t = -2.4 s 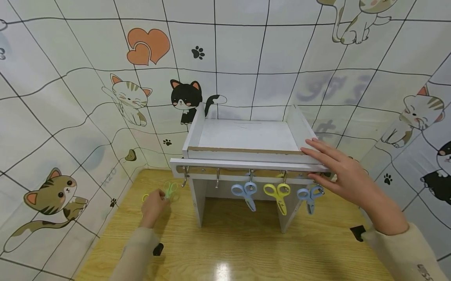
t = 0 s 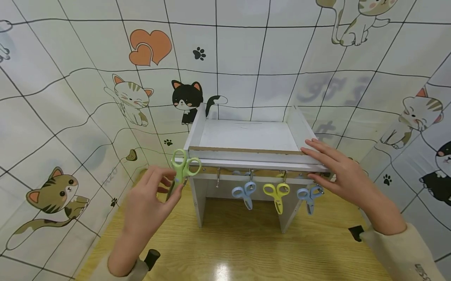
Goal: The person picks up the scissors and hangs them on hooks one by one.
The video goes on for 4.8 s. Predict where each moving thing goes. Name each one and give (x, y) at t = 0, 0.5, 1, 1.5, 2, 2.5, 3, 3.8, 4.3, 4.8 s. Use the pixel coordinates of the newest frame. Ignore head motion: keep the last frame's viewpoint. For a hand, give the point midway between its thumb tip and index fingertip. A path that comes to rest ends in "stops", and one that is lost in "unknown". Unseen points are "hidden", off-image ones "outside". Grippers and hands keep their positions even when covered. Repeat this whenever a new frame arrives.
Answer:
green scissors: (183, 169) (201, 181) (207, 186) (205, 187) (207, 188) (218, 189) stops
left hand: (180, 182) (196, 196) (202, 199) (202, 200) (205, 199) (203, 199) (189, 197) (165, 191) (156, 192) (151, 200)

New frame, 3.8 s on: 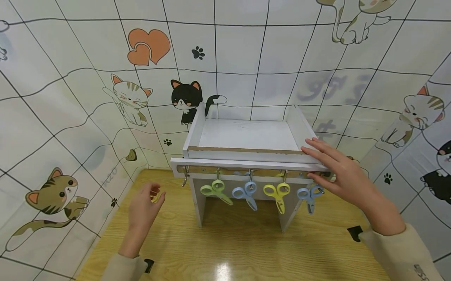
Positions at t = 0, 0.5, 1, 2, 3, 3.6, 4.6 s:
yellow scissors: (152, 199) (152, 199) (152, 199) (149, 202) (149, 192) (148, 177) (174, 189)
left hand: (164, 191) (155, 193) (151, 200) (146, 216) (149, 209) (150, 195) (171, 207)

